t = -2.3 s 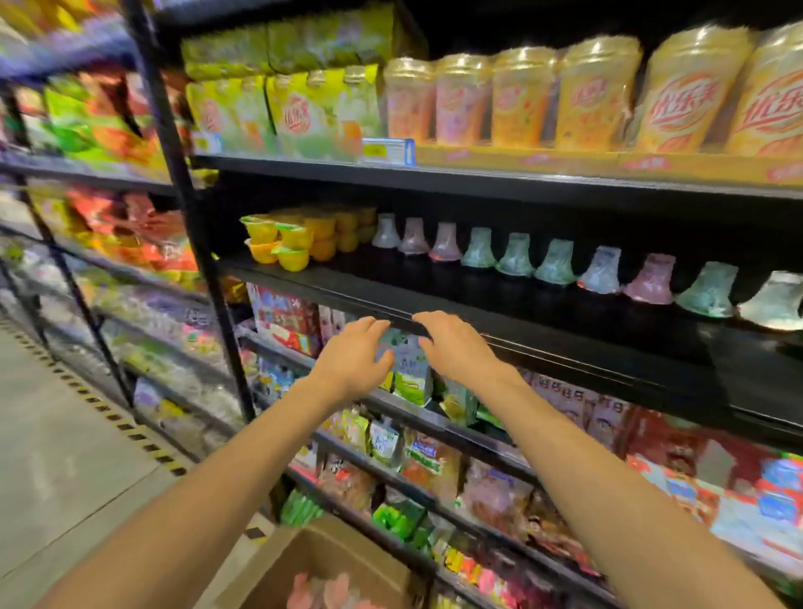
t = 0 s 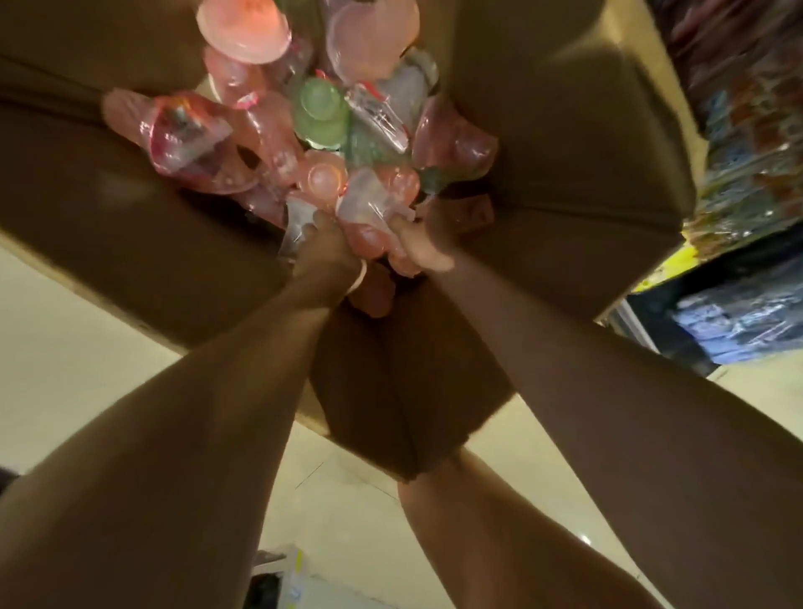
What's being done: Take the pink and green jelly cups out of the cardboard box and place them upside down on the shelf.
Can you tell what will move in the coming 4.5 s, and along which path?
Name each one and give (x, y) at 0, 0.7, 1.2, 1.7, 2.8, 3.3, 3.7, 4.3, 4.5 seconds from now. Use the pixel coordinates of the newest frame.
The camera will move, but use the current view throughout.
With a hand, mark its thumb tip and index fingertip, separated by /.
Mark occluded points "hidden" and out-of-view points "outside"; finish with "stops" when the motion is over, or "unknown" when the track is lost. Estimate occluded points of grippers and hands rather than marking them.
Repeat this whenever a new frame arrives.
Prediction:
pink jelly cup: (355, 276) (355, 277) (292, 210) hidden hidden hidden hidden hidden hidden
whitish clear jelly cup: (373, 205) (379, 180) (374, 18) hidden hidden hidden hidden hidden hidden
left hand: (348, 252)/(321, 222) (354, 254)/(341, 231) (293, 220)/(288, 147) unknown
right hand: (377, 205)/(400, 219) (390, 200)/(413, 175) (399, 88)/outside unknown

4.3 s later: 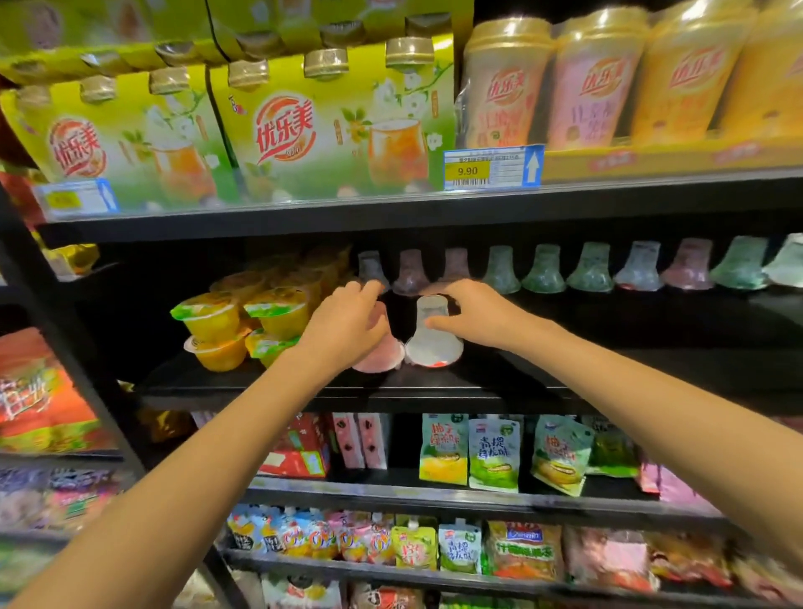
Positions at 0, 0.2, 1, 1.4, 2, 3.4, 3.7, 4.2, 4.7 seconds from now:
pink jelly cup: (380, 348) (376, 331) (373, 332) (371, 321) (363, 298) stops
whitish clear jelly cup: (433, 335) (430, 334) (429, 328) (422, 315) (408, 292) stops
left hand: (383, 311)/(380, 289) (387, 356)/(394, 330) (382, 381)/(380, 359) (383, 355)/(380, 343) (379, 326)/(372, 310) (414, 347)/(410, 329) (442, 387)/(446, 363) (457, 522)/(465, 483) outside
right hand: (425, 321)/(429, 301) (447, 330)/(437, 298) (444, 370)/(437, 352) (435, 356)/(428, 337) (421, 326)/(413, 316) (438, 347)/(449, 337) (452, 385)/(469, 358) (481, 514)/(501, 472) outside

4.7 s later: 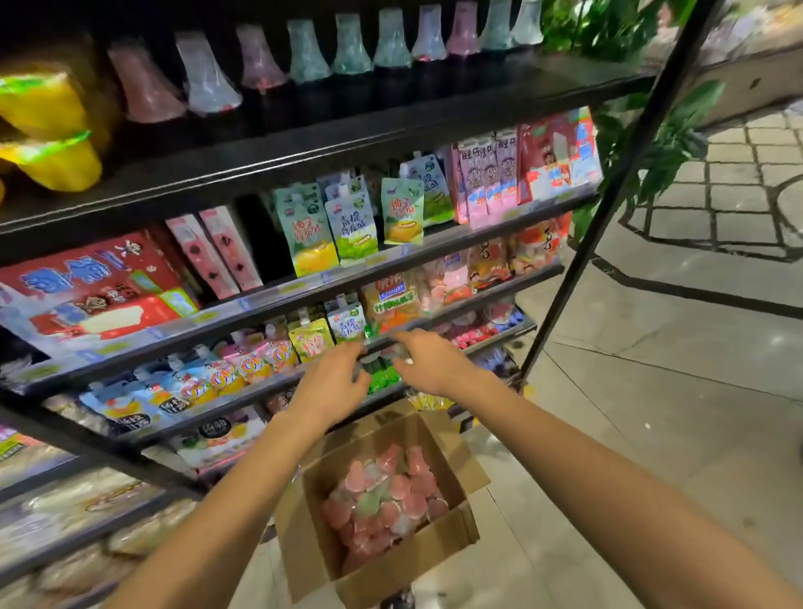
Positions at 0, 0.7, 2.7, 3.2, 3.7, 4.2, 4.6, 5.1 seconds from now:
whitish clear jelly cup: hidden hidden (379, 464) (379, 381) (378, 263) (334, 81) (299, 78) (289, 95)
pink jelly cup: hidden hidden (420, 459) (429, 383) (448, 251) (447, 70) (394, 70) (360, 80)
left hand: (366, 372)/(363, 358) (370, 463)/(370, 460) (384, 466)/(367, 469) (388, 388)/(376, 367) (392, 277)/(375, 243) (353, 96)/(330, 46) (315, 96)/(294, 52) (306, 110)/(282, 75)
right hand: (396, 360)/(394, 339) (400, 437)/(403, 440) (415, 453)/(419, 444) (425, 374)/(424, 360) (440, 226)/(433, 214) (437, 15)/(430, 2) (386, 29)/(377, 9) (353, 44)/(350, 27)

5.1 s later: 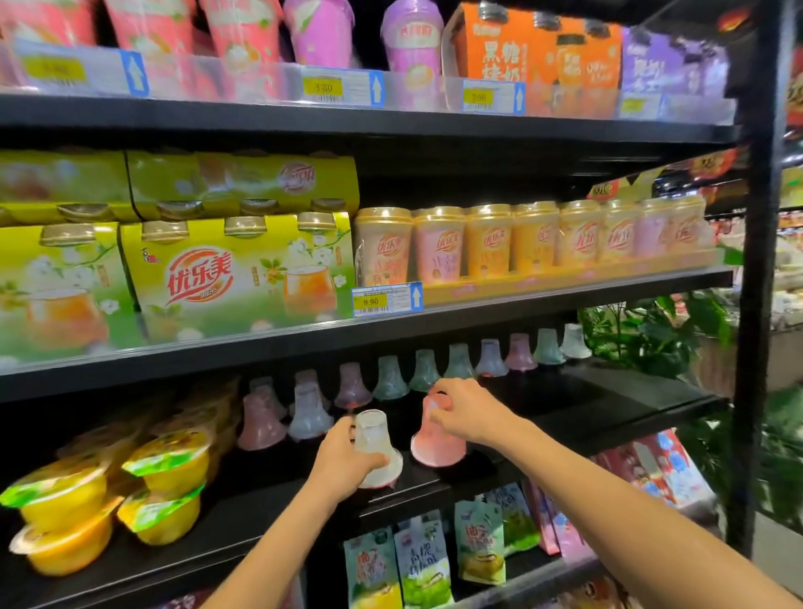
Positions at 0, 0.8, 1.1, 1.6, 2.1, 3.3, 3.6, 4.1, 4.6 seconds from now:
whitish clear jelly cup: (375, 450) (376, 442) (375, 442) (381, 438) (381, 428) (366, 398) stops
pink jelly cup: (438, 434) (429, 431) (429, 431) (432, 429) (430, 418) (407, 391) stops
left hand: (388, 463)/(371, 432) (379, 437)/(359, 425) (397, 500)/(393, 474) (412, 489)/(401, 458) (400, 465)/(394, 447) (387, 436)/(374, 412) (385, 434)/(371, 409) (401, 439)/(387, 432) (477, 524)/(469, 477)
right hand: (433, 411)/(431, 392) (439, 419)/(428, 393) (463, 455)/(446, 441) (456, 470)/(440, 453) (449, 454)/(434, 440) (416, 427)/(406, 409) (413, 425)/(405, 408) (432, 441)/(435, 435) (483, 490)/(478, 458)

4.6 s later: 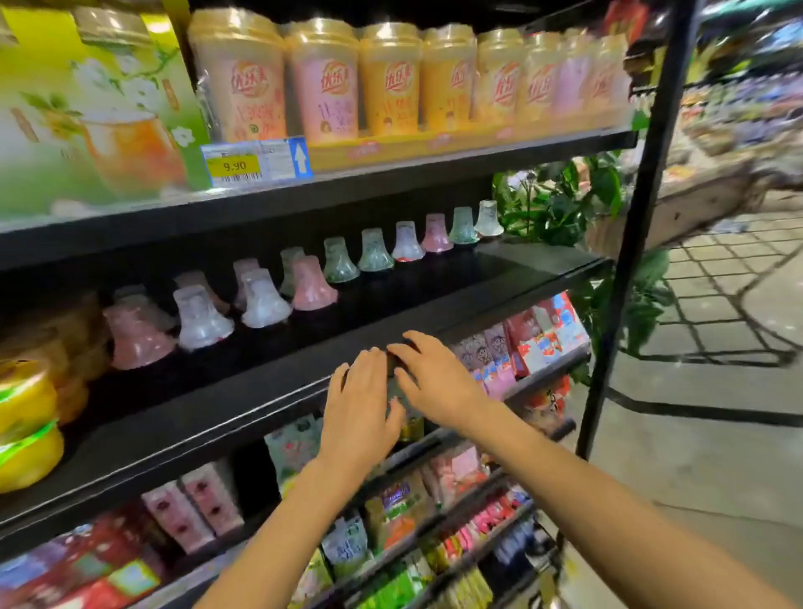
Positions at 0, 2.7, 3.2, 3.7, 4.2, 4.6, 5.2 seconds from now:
peach-pink jelly cup: hidden outside outside outside outside (338, 499) (301, 335)
whitish clear jelly cup with red lid: hidden hidden outside outside (427, 598) (421, 442) (411, 310)
left hand: (393, 398)/(383, 357) outside outside outside outside/(373, 607) (354, 496)/(354, 443) (315, 321)/(314, 277)

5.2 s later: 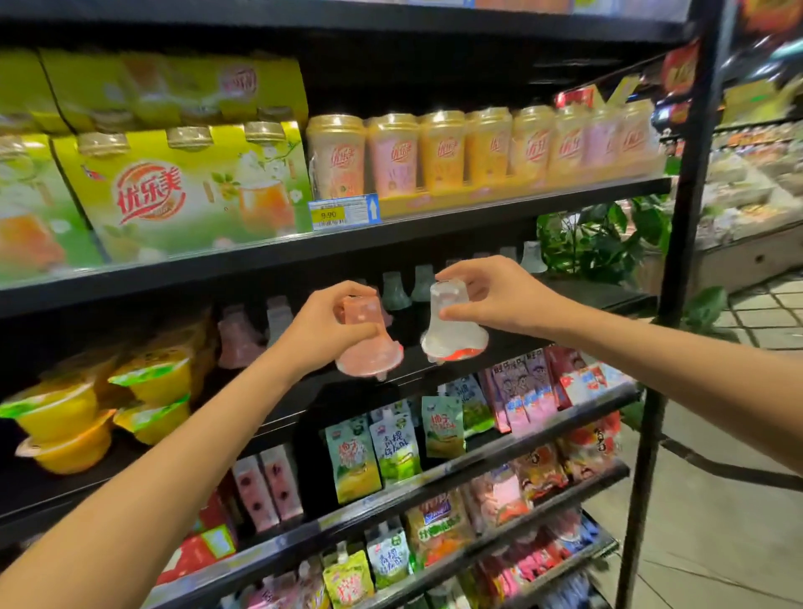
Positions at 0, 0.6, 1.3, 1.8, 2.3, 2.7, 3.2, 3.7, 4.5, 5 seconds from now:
peach-pink jelly cup: (368, 339) (390, 337) (431, 319) (435, 316) (439, 312) (431, 307) (414, 297) (412, 297) stops
whitish clear jelly cup with red lid: (452, 324) (446, 328) (478, 307) (480, 304) (482, 302) (474, 300) (451, 291) (447, 289) stops
left hand: (379, 329)/(379, 297) (403, 326)/(401, 299) (450, 308)/(432, 303) (439, 314)/(423, 301) (476, 346)/(464, 327) (465, 333)/(452, 320) (437, 320)/(433, 315) (434, 324)/(431, 320) (411, 355)/(404, 338) (366, 417)/(360, 394)
right hand: (439, 310)/(434, 279) (433, 316)/(435, 289) (475, 301)/(474, 293) (483, 298)/(486, 291) (496, 331)/(483, 315) (488, 324)/(475, 315) (458, 314)/(452, 307) (453, 311)/(450, 308) (426, 349)/(427, 339) (376, 402)/(384, 395)

